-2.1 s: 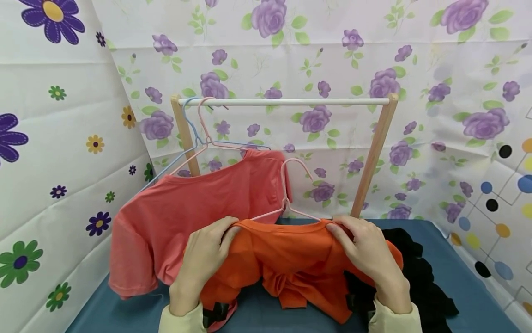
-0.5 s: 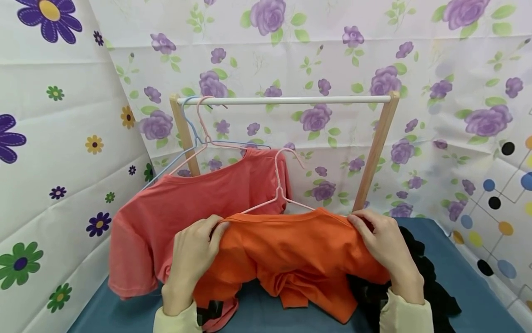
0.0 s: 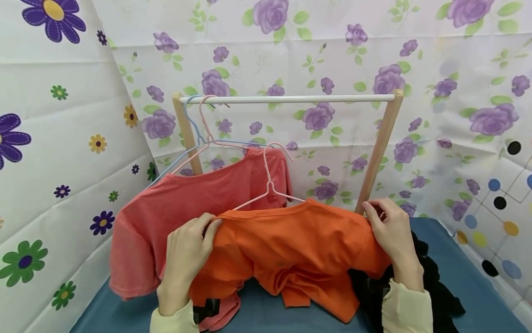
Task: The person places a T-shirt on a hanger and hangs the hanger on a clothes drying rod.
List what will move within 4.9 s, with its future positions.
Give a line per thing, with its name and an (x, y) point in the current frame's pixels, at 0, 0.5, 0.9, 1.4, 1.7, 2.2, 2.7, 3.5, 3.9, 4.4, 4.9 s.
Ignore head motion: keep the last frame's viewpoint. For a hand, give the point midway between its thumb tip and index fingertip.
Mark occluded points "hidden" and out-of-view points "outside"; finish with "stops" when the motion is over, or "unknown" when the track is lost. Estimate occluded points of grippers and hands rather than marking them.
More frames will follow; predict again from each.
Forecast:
orange T-shirt: (287, 250) (286, 247) (284, 247) (286, 241) (277, 235) (265, 219) (257, 212) (256, 219) (253, 219) (253, 220) (248, 220)
pink wire hanger: (271, 195) (267, 193) (266, 191) (265, 183) (257, 169) (245, 146) (241, 135) (245, 145) stops
left hand: (219, 220) (215, 220) (216, 219) (217, 216) (207, 204) (194, 182) (191, 171) (196, 176) (195, 179) (195, 178) (177, 164)
right hand: (358, 204) (360, 195) (359, 193) (358, 195) stops

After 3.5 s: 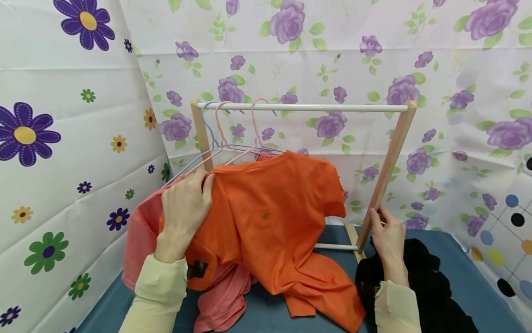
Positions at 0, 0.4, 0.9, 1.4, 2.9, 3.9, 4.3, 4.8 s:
blue wire hanger: (214, 153) (214, 153) (214, 153) (214, 153) (213, 150) (194, 155) (180, 169) (167, 181)
left hand: (210, 178) (209, 181) (209, 180) (193, 165) (180, 167) (165, 179) (149, 196) (136, 212)

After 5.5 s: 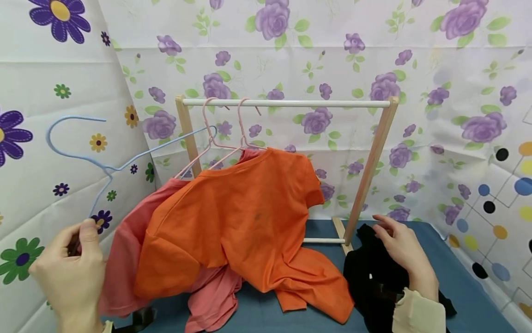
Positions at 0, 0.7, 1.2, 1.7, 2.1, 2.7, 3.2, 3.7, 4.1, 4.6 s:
blue wire hanger: (129, 189) (101, 199) (128, 199) (176, 197) (215, 201) (261, 209) (281, 219) (294, 224) (306, 227) (303, 225)
black T-shirt: (387, 274) (387, 274) (387, 274) (404, 277) (402, 270) (403, 271) (385, 247) (367, 231) (371, 228) (368, 233)
left hand: (93, 221) (60, 232) (82, 228) (125, 218) (169, 214) (221, 216) (241, 223) (254, 226) (267, 230) (265, 229)
right hand: (367, 219) (411, 230) (387, 246) (384, 243) (393, 230) (387, 224) (385, 216) (382, 212) (383, 211) (367, 208)

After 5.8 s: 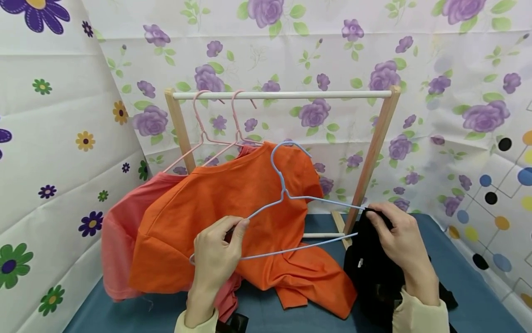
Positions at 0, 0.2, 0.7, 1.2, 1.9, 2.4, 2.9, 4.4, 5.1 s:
blue wire hanger: (288, 222) (287, 222) (289, 223) (289, 224) (297, 227) (302, 228) (309, 230) (319, 236) (330, 238)
black T-shirt: (384, 271) (383, 271) (379, 273) (378, 273) (377, 275) (375, 275) (373, 276) (404, 272) (404, 272)
left hand: (246, 221) (247, 221) (250, 222) (250, 222) (257, 224) (263, 226) (269, 228) (283, 232) (292, 234)
right hand: (361, 211) (358, 211) (351, 210) (348, 210) (342, 210) (339, 212) (335, 213) (323, 218) (329, 224)

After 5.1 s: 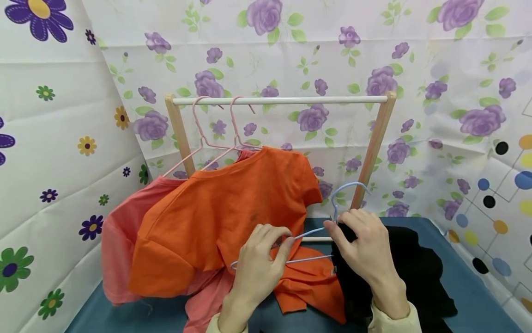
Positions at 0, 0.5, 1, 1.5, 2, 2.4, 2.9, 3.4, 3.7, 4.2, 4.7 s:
blue wire hanger: (327, 241) (341, 238) (342, 237) (343, 237) (357, 235) (370, 226) (374, 220) (367, 221) (362, 224) (359, 223) (358, 219)
black T-shirt: (401, 275) (378, 282) (379, 281) (381, 281) (381, 280) (374, 275) (364, 275) (347, 274) stops
left hand: (290, 237) (320, 285) (340, 299) (347, 321) (327, 303) (300, 275) (279, 256) (260, 241) (259, 240) (264, 233) (272, 239)
right hand: (327, 227) (343, 221) (348, 222) (349, 222) (363, 220) (373, 217) (377, 217) (371, 222) (367, 225) (361, 223) (356, 216)

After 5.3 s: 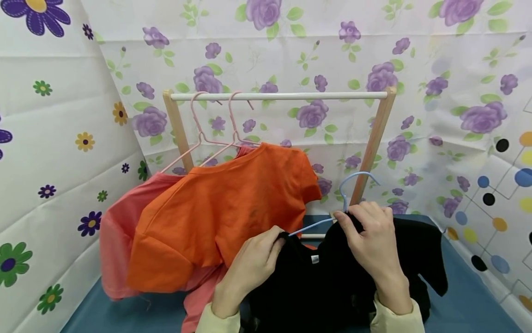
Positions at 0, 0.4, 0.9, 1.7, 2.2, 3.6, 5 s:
blue wire hanger: (334, 220) (323, 221) (309, 225) (300, 229) (302, 229) (294, 220) (292, 211)
black T-shirt: (334, 279) (328, 281) (320, 284) (316, 286) (314, 285) (303, 276) (301, 267)
left hand: (281, 238) (278, 237) (276, 236) (277, 236) (274, 234) (256, 229) (243, 232)
right hand: (332, 215) (321, 218) (306, 222) (296, 227) (310, 227) (342, 222) (359, 216)

